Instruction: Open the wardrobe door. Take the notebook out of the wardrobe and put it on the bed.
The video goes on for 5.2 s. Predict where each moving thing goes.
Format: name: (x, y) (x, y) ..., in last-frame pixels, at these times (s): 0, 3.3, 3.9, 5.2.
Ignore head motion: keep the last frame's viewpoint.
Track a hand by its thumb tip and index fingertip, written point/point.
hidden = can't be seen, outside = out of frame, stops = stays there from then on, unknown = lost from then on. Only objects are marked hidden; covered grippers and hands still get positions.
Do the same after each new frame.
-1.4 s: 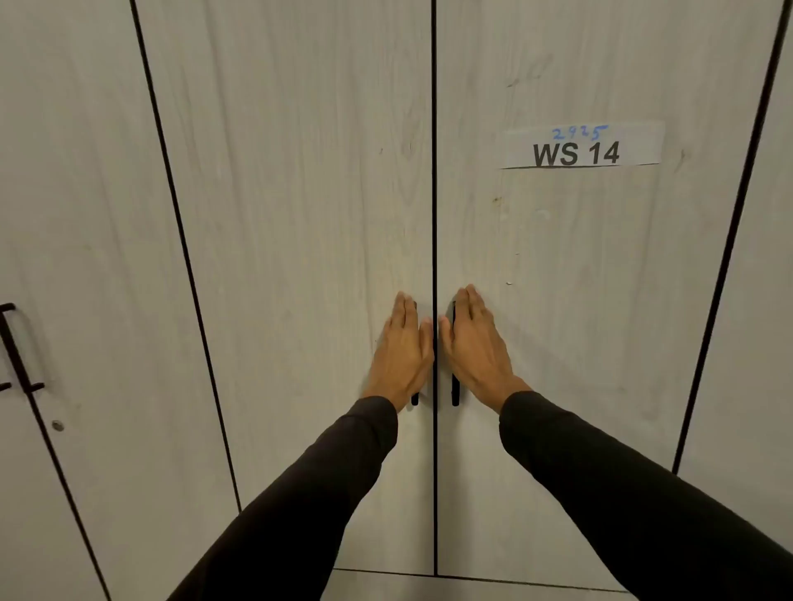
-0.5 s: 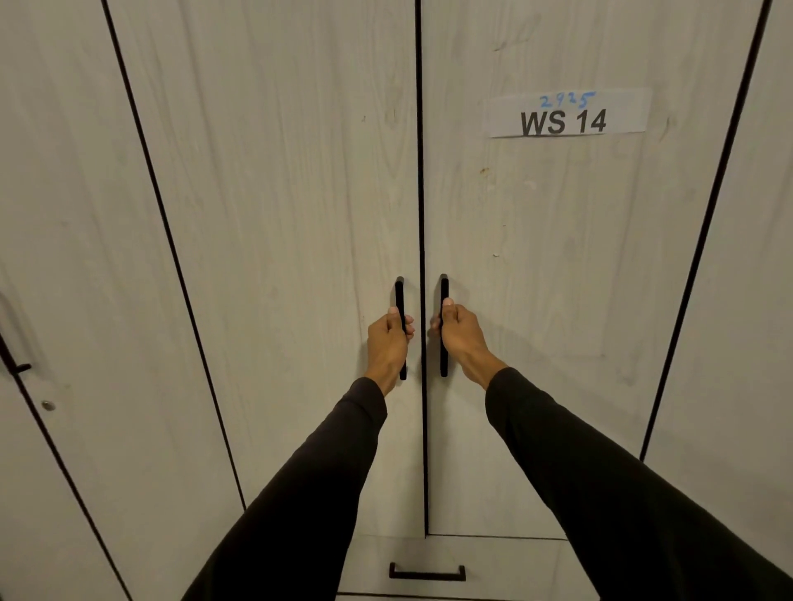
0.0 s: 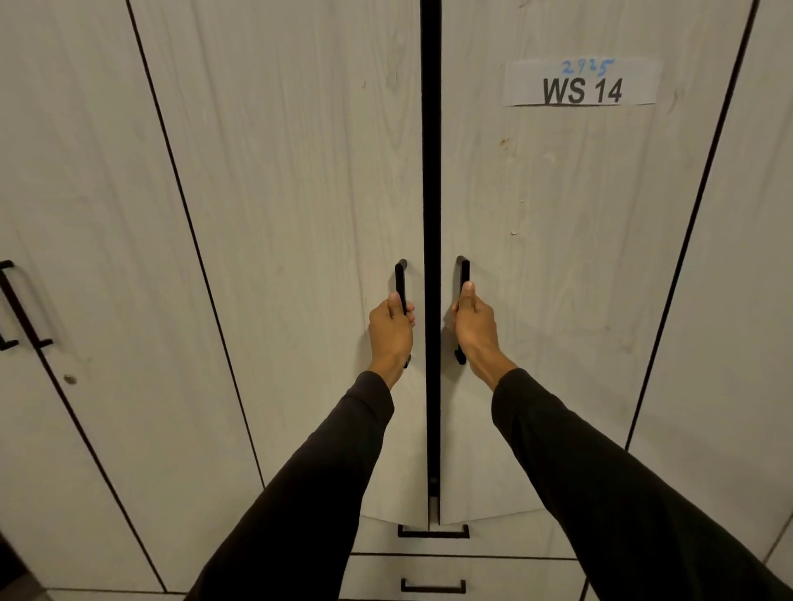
left wardrobe door, pale wood: (310, 248) (182, 279) stops

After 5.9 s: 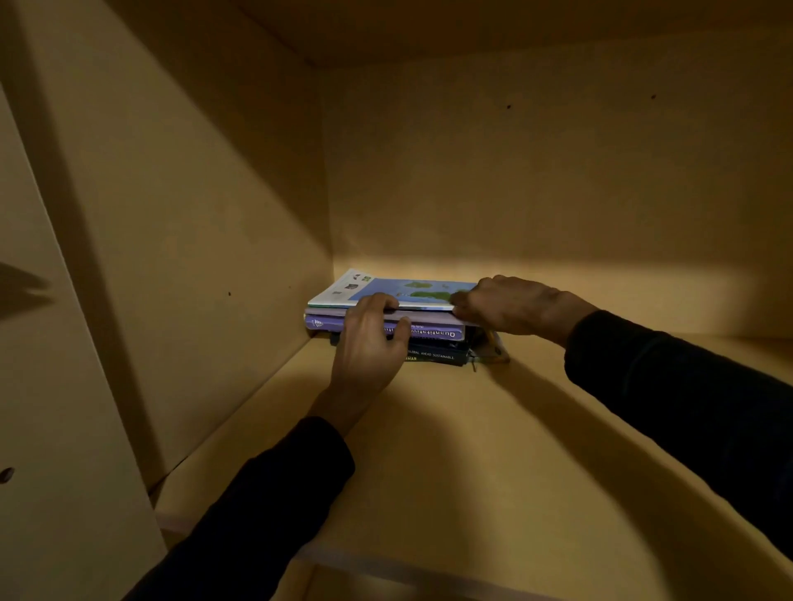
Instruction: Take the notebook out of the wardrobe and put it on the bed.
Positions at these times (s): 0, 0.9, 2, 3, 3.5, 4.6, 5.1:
green notebook with lake picture: (403, 292) (394, 309) (650, 541) hidden hidden hidden hidden
left hand: (402, 315)/(394, 302) (389, 322)/(416, 293) (551, 501)/(543, 439) unknown
right hand: (455, 314)/(464, 308) (464, 329)/(457, 317) (738, 497)/(729, 379) unknown

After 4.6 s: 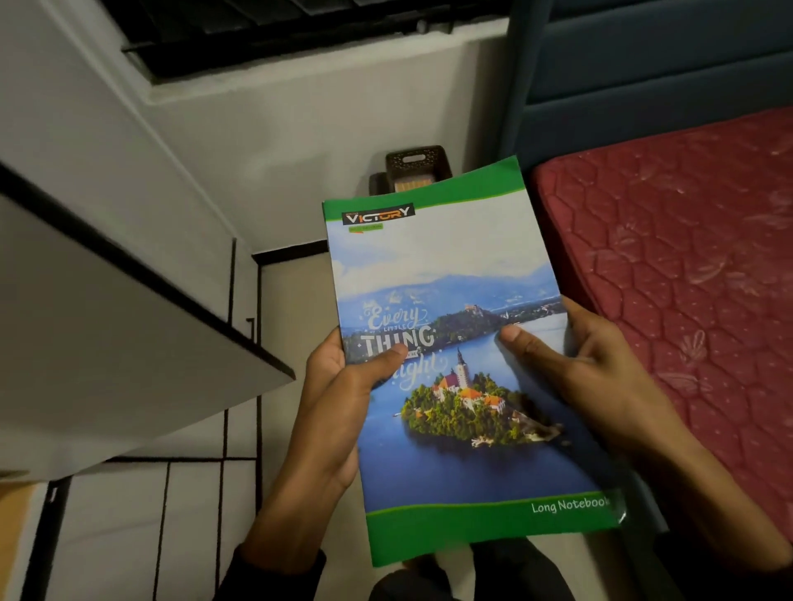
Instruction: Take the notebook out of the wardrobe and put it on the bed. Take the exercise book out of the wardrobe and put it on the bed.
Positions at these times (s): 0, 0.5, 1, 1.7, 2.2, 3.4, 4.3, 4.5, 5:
green notebook with lake picture: (458, 359) (574, 255) (584, 211) (595, 212) (606, 194) (614, 187) stops
left hand: (402, 352)/(389, 316) (524, 259)/(518, 239) (556, 210)/(543, 204) (576, 202)/(577, 192) (592, 178)/(597, 175) (597, 180)/(603, 166) (595, 165)/(584, 160) (591, 155)/(578, 149) (592, 126)/(573, 110)
right hand: (507, 329)/(497, 304) (609, 242)/(610, 231) (614, 203)/(613, 204) (616, 223)/(611, 231) (619, 210)/(624, 211) (622, 203)/(617, 214) (616, 160)/(634, 152) (617, 151)/(630, 145) (618, 119)/(628, 105)

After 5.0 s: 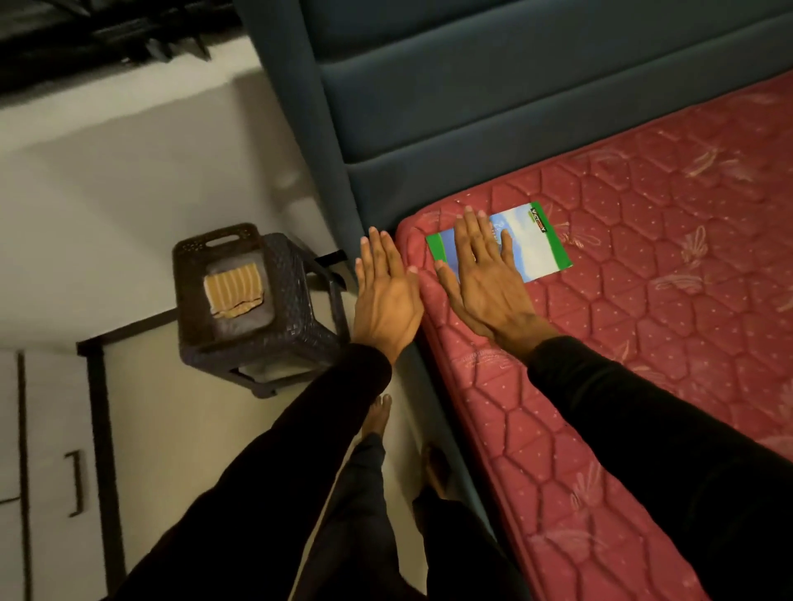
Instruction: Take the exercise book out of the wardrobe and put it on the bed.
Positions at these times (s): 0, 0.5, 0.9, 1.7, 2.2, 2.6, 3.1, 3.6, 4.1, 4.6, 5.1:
left hand: (407, 267)/(379, 234) (243, 353)/(177, 332) outside unknown
right hand: (441, 261)/(462, 220) (281, 328)/(289, 263) (34, 521)/(20, 430) outside unknown

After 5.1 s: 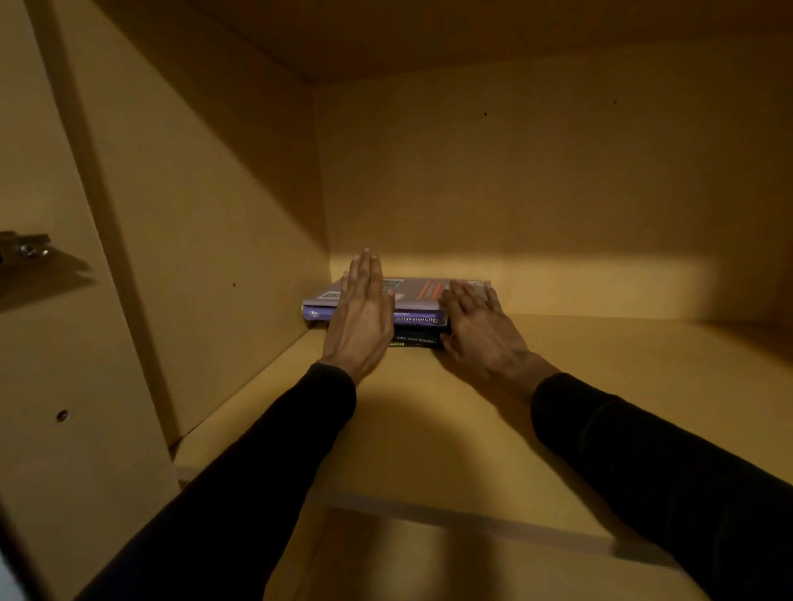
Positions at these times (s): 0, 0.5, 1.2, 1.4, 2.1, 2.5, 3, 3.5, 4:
mauve exercise book with quad bike drawing: (403, 292) (403, 293) (420, 275) (433, 238) (530, 299) (565, 398) (608, 486) outside hidden
left hand: (388, 288)/(371, 254) (391, 300)/(378, 267) (381, 298)/(375, 282) (397, 273)/(384, 278) (472, 286)/(473, 274) (499, 360)/(502, 355) (529, 457)/(530, 441) outside unknown
right hand: (435, 334)/(445, 285) (446, 338)/(444, 304) (449, 265)/(429, 253) (456, 209)/(442, 155) (588, 267)/(574, 269) (633, 366)/(617, 356) (690, 473)/(680, 469) outside unknown

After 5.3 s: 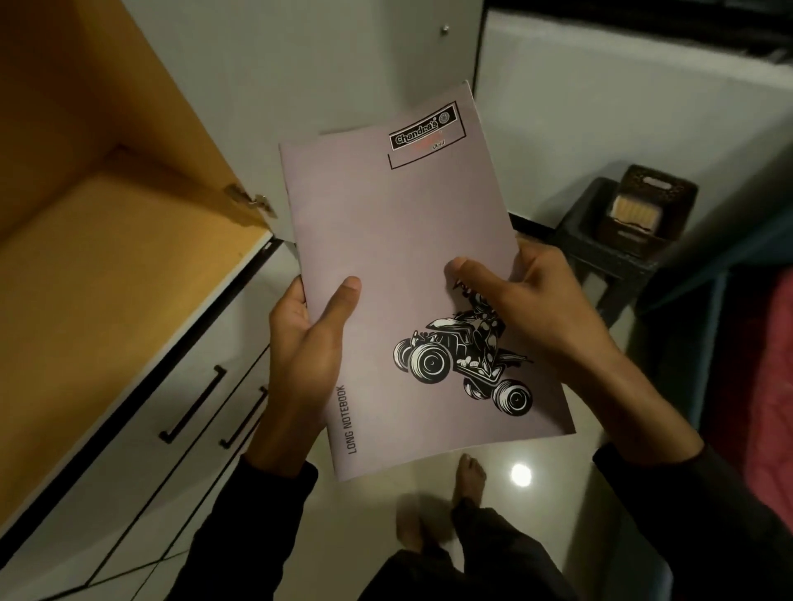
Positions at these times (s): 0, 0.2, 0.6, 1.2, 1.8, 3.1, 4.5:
mauve exercise book with quad bike drawing: (411, 285) (490, 266) (709, 230) outside outside outside outside
left hand: (356, 281)/(353, 264) (436, 258)/(432, 245) (651, 222)/(639, 212) outside outside outside outside
right hand: (453, 252)/(462, 255) (544, 242)/(544, 241) (776, 221)/(783, 220) outside outside outside outside

